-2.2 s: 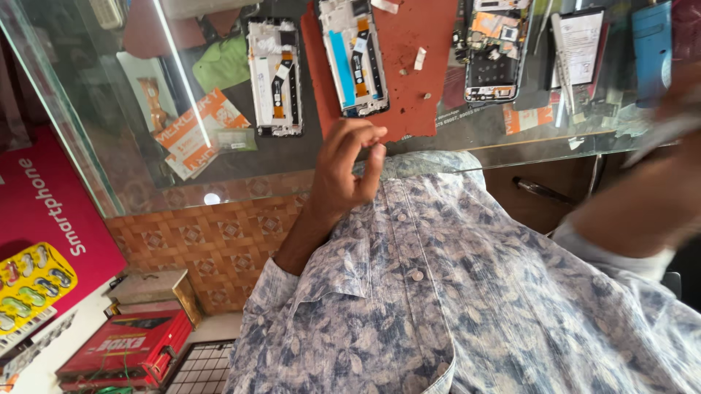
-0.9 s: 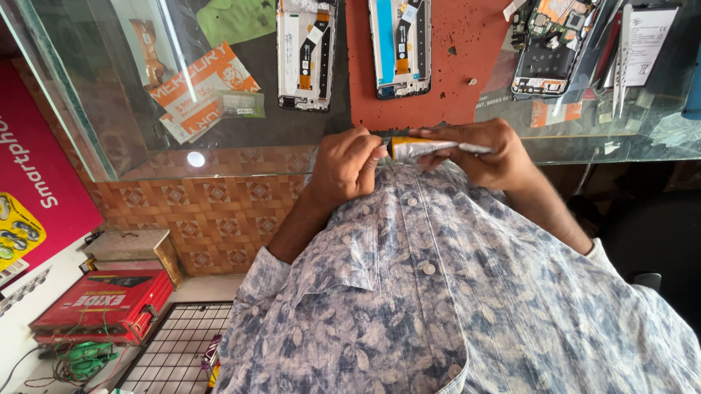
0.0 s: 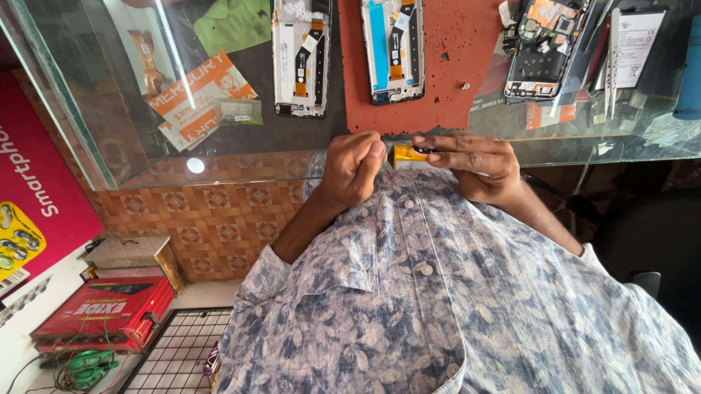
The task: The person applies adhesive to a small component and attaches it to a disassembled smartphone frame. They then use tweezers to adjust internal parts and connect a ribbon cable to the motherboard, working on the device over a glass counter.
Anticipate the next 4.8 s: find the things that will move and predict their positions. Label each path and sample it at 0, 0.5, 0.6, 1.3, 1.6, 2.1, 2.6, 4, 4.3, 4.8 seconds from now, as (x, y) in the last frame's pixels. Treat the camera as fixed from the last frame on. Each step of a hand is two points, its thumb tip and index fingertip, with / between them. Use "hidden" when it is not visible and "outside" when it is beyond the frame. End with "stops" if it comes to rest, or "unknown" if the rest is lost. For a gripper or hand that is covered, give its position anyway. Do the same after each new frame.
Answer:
yellow T-7000 glue tube: (427, 155) (439, 136) (441, 139) (438, 135) (443, 138) (441, 136) (491, 120) (488, 136) (483, 140) (478, 147)
small white glue cap: hidden (389, 130) (393, 135) hidden hidden hidden hidden (388, 133) (382, 138) (378, 140)
tiny round phone component: (466, 86) (466, 86) (466, 86) (466, 86) (466, 86) (466, 86) (466, 86) (419, 128) (409, 133) (408, 134)
left hand: (382, 145)/(377, 163) (385, 135)/(382, 140) (387, 135)/(381, 151) (391, 125)/(376, 151) (389, 131)/(383, 153) (392, 123)/(385, 136) (371, 108)/(360, 140) (420, 144)/(417, 121) (411, 140)/(411, 124) (409, 144)/(405, 129)
right hand: (447, 153)/(435, 158) (454, 139)/(444, 136) (452, 140)/(443, 141) (451, 139)/(443, 142) (452, 141)/(445, 144) (454, 137)/(446, 139) (504, 120)/(495, 119) (499, 130)/(497, 130) (494, 134)/(490, 134) (497, 141)/(488, 144)

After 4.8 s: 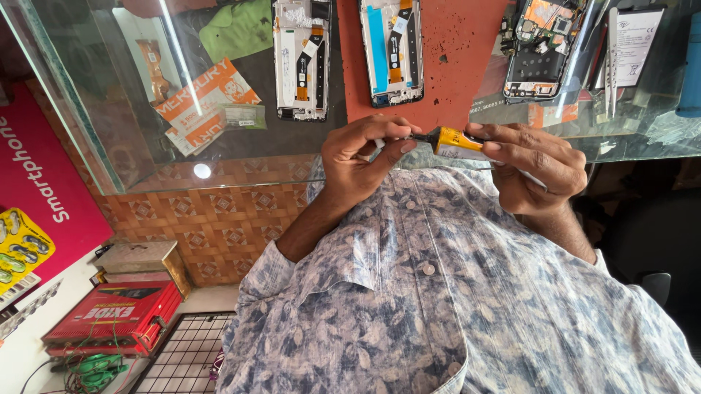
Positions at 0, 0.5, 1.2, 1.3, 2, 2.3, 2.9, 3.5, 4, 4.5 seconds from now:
yellow T-7000 glue tube: (478, 148) (473, 160) (475, 160) (472, 162) (474, 162) (476, 160) (485, 50) (479, 63) stops
left hand: (409, 146)/(406, 131) (400, 149)/(401, 134) (402, 150)/(401, 135) (401, 149)/(399, 136) (406, 156)/(401, 138) (405, 156)/(400, 138) (396, 145)/(393, 127) (409, 150)/(408, 137) (409, 141)/(413, 144) (405, 138)/(412, 135)
right hand: (498, 142)/(488, 144) (485, 163)/(487, 162) (492, 163)/(488, 162) (501, 165)/(488, 168) (502, 161)/(489, 166) (502, 160)/(490, 165) (490, 64)/(463, 43) (422, 145)/(432, 152) (421, 147)/(423, 141) (425, 135)/(424, 126)

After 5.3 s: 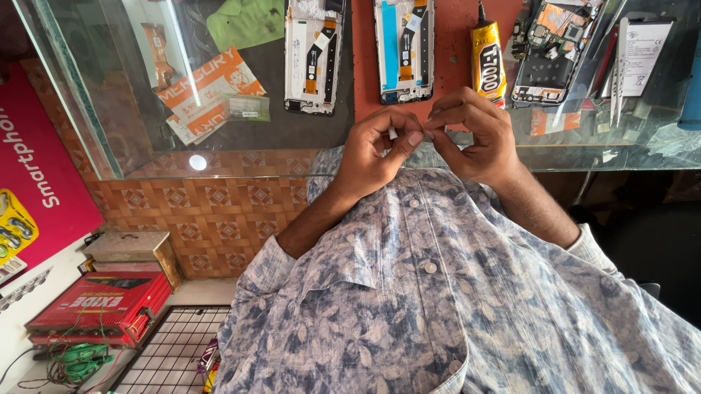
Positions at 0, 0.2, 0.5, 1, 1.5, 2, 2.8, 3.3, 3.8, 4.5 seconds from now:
small white glue cap: (392, 134) (389, 131) (386, 130) (376, 125) (364, 122) (365, 120) (365, 120) hidden hidden (391, 124)
tiny round phone component: (425, 131) (428, 126) (418, 128) (429, 99) (418, 96) (420, 95) (425, 93) hidden hidden hidden
left hand: (417, 139)/(417, 135) (411, 132)/(413, 132) (410, 129)/(413, 131) (398, 116)/(404, 118) (386, 107)/(388, 111) (387, 105)/(390, 112) (386, 104)/(390, 111) (399, 116)/(401, 98) (399, 122)/(406, 93) (391, 120)/(398, 96)
right hand: (428, 130)/(433, 125) (431, 128)/(433, 120) (423, 136)/(425, 123) (432, 106)/(441, 97) (419, 102)/(429, 95) (422, 101)/(432, 95) (435, 101)/(436, 97) (434, 116)/(430, 101) (430, 117)/(427, 102) (440, 116)/(436, 103)

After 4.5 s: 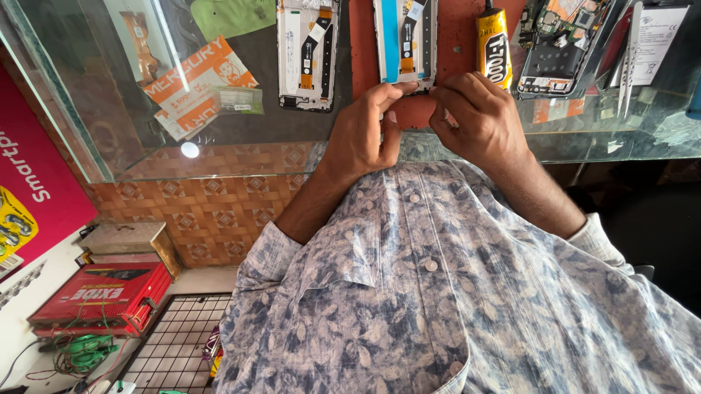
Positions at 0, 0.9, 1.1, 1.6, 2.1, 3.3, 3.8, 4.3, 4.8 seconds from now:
small white glue cap: (391, 116) (374, 110) (376, 110) (391, 109) hidden (364, 105) (367, 105) (362, 102) (357, 98)
left hand: (390, 112)/(398, 87) (384, 104)/(387, 79) (383, 104)/(389, 79) (386, 104)/(399, 81) (383, 105)/(393, 80) (374, 95)/(375, 77) (376, 94)/(379, 77) (389, 109)/(404, 87) (384, 102)/(397, 85)
right hand: (441, 107)/(437, 93) (430, 108)/(424, 89) (430, 106)/(424, 88) (441, 106)/(435, 93) (428, 108)/(422, 90) (418, 90)/(426, 84) (423, 93)/(423, 84) (437, 107)/(432, 91) (436, 104)/(427, 87)

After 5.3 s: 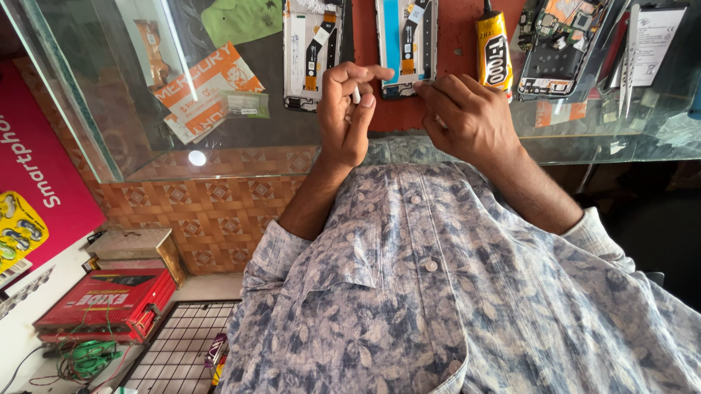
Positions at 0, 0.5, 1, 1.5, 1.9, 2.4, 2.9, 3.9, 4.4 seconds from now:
small white glue cap: (356, 95) (431, 105) (523, 61) (497, 6) (497, 6) (497, 6) (497, 6) hidden hidden
metal tweezers: (629, 60) (629, 60) (629, 60) (655, 43) (676, 30) (482, 92) (462, 108) stops
left hand: (369, 90)/(364, 71) (413, 139)/(409, 79) (429, 112)/(404, 124) (384, 111)/(370, 120) (381, 100)/(372, 106) (384, 96)/(375, 73) (396, 105)/(383, 75) stops
right hand: (433, 106)/(422, 88) (432, 114)/(432, 98) (512, 58)/(517, 56) (582, 44)/(586, 32) (645, 62)/(659, 53) (463, 95)/(471, 82) (444, 110)/(453, 100) stops

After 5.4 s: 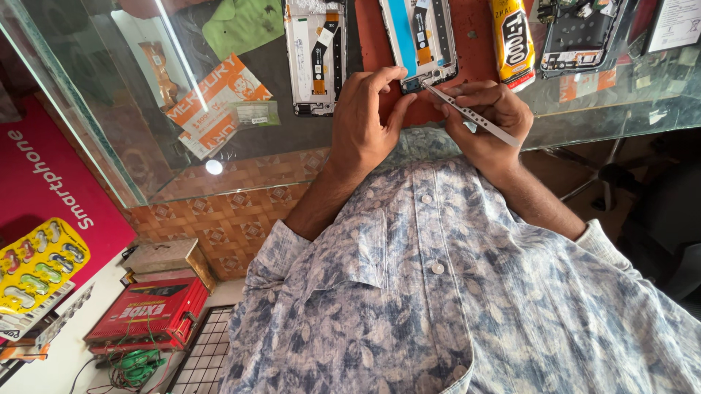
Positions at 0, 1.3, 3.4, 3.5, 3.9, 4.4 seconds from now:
metal tweezers: (471, 115) (464, 120) (506, 114) (543, 120) (653, 113) hidden
right hand: (446, 110)/(462, 104) (440, 110)/(460, 110) (490, 103)/(505, 103) (524, 87)/(534, 87) (641, 71)/(623, 86) (627, 24)/(644, 10)

